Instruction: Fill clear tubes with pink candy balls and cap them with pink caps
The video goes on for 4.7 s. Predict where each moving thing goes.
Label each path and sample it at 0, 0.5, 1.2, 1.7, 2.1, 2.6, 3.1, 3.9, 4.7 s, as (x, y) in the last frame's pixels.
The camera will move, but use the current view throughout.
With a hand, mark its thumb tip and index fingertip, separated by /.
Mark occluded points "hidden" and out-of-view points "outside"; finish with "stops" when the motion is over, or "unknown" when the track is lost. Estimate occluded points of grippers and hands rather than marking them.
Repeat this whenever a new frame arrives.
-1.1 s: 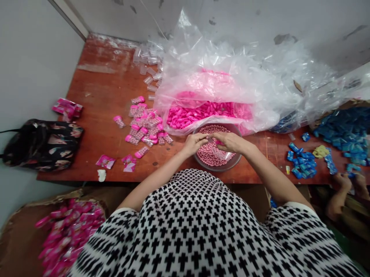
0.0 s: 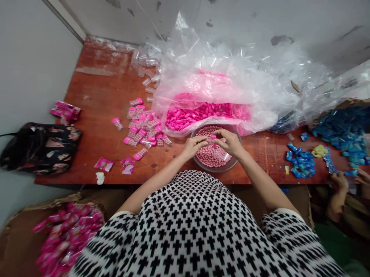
clear plastic tube: (208, 140) (208, 144) (205, 142) (203, 145) (160, 122) (153, 132) stops
pink cap: (213, 137) (212, 142) (211, 142) (208, 145) (166, 119) (159, 129) stops
clear plastic tube: hidden hidden hidden hidden hidden (224, 141) (223, 136) (209, 140) (202, 141)
left hand: (208, 142)/(210, 138) (210, 146)/(213, 143) (207, 143)/(208, 139) (204, 144)/(207, 141) (164, 123)/(163, 118) (196, 144)/(197, 140) (200, 146)/(202, 143) (207, 144)/(208, 140) (202, 144)/(204, 141)
right hand: (213, 140)/(212, 136) (210, 146)/(210, 148) (221, 139)/(216, 139) (207, 140)/(203, 142) (203, 130)/(201, 132) (224, 142)/(227, 139) (221, 137)/(219, 136) (210, 144)/(210, 136) (213, 144)/(212, 141)

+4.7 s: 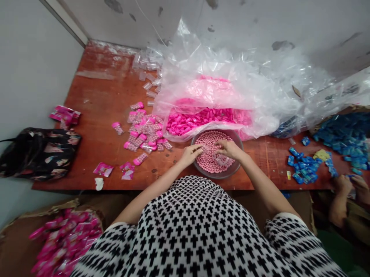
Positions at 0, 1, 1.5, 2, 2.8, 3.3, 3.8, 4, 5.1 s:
clear plastic tube: (203, 148) (197, 141) (203, 145) (206, 151) (208, 148) (198, 143) (153, 121) stops
pink cap: hidden (211, 121) (208, 142) (211, 150) (213, 147) (205, 142) (159, 120) stops
clear plastic tube: hidden hidden hidden hidden hidden hidden (216, 157) (214, 155) (208, 149)
left hand: (204, 151)/(205, 147) (196, 142)/(197, 138) (204, 149)/(206, 144) (209, 155)/(211, 152) (210, 151)/(212, 147) (198, 144)/(200, 139) (185, 141)/(183, 133) (199, 153)/(200, 147) (209, 151)/(210, 149)
right hand: (214, 150)/(213, 147) (207, 124)/(212, 122) (208, 149)/(210, 142) (210, 159)/(216, 156) (217, 147)/(211, 149) (211, 138)/(205, 141) (215, 158)/(213, 154) (214, 153)/(214, 151) (211, 150)/(208, 147)

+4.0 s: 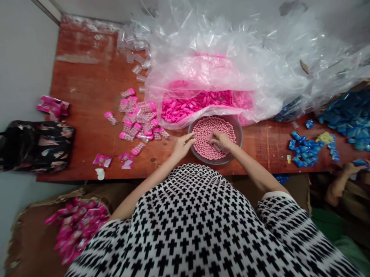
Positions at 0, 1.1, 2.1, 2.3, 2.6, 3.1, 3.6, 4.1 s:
clear plastic tube: (212, 142) (205, 135) (206, 134) (205, 136) (197, 136) (196, 132) (203, 114) (203, 129)
pink cap: hidden hidden hidden hidden hidden (221, 97) (214, 112) (209, 130)
left hand: (196, 139)/(196, 133) (206, 138)/(207, 136) (205, 137)/(207, 133) (204, 138)/(206, 133) (199, 136)/(200, 132) (198, 131)/(198, 127) (202, 116)/(204, 114) (203, 129)/(204, 126)
right hand: (212, 140)/(212, 138) (209, 137)/(206, 134) (209, 138)/(205, 134) (207, 140)/(204, 138) (220, 108)/(217, 107) (217, 94)/(217, 96) (223, 114)/(223, 115) (207, 136)/(203, 128)

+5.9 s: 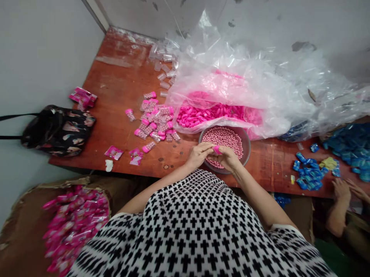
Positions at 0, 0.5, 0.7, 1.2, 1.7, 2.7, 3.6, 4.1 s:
clear plastic tube: (212, 149) (176, 122) (162, 111) stops
pink cap: (217, 149) (182, 122) (169, 111) stops
clear plastic tube: hidden (225, 153) (223, 154) (222, 144) (211, 147) (199, 145) (201, 134) (209, 138)
pink cap: hidden hidden hidden hidden hidden (199, 119) (206, 134) (221, 132)
right hand: (217, 148)/(213, 149) (227, 149)/(226, 147) (227, 155)/(227, 152) (222, 146)/(221, 148) (215, 150)/(215, 147) (199, 123)/(199, 121) (210, 135)/(209, 133) (219, 139)/(219, 132)

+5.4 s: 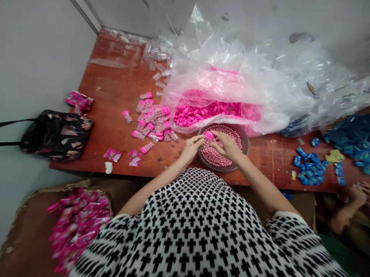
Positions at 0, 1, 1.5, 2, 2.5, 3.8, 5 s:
clear plastic tube: (204, 138) (161, 110) (159, 114) stops
pink cap: (209, 135) (168, 109) stops
clear plastic tube: hidden (228, 147) (227, 148) (218, 146) (201, 142) (215, 137) (212, 128)
left hand: (206, 140)/(207, 136) (173, 113)/(171, 111) (208, 144)/(210, 140) (216, 146)/(218, 147) (203, 143)/(204, 142) (216, 141)/(216, 137) (214, 127)/(214, 127)
right hand: (211, 145)/(210, 132) (225, 145)/(226, 138) (225, 148)/(225, 147) (216, 151)/(215, 146) (219, 140)/(217, 140) (220, 136)/(214, 133) (233, 117)/(229, 117)

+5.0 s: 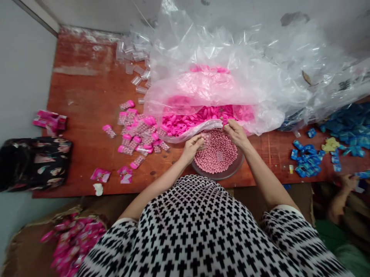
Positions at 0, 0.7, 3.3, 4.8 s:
clear plastic tube: (203, 138) (205, 149) hidden hidden
pink cap: (225, 121) (208, 145) hidden hidden
left hand: (204, 139)/(206, 136) (206, 153)/(207, 146) (142, 144)/(137, 145) unknown
right hand: (225, 125)/(220, 123) (212, 151)/(208, 144) (182, 193)/(185, 185) unknown

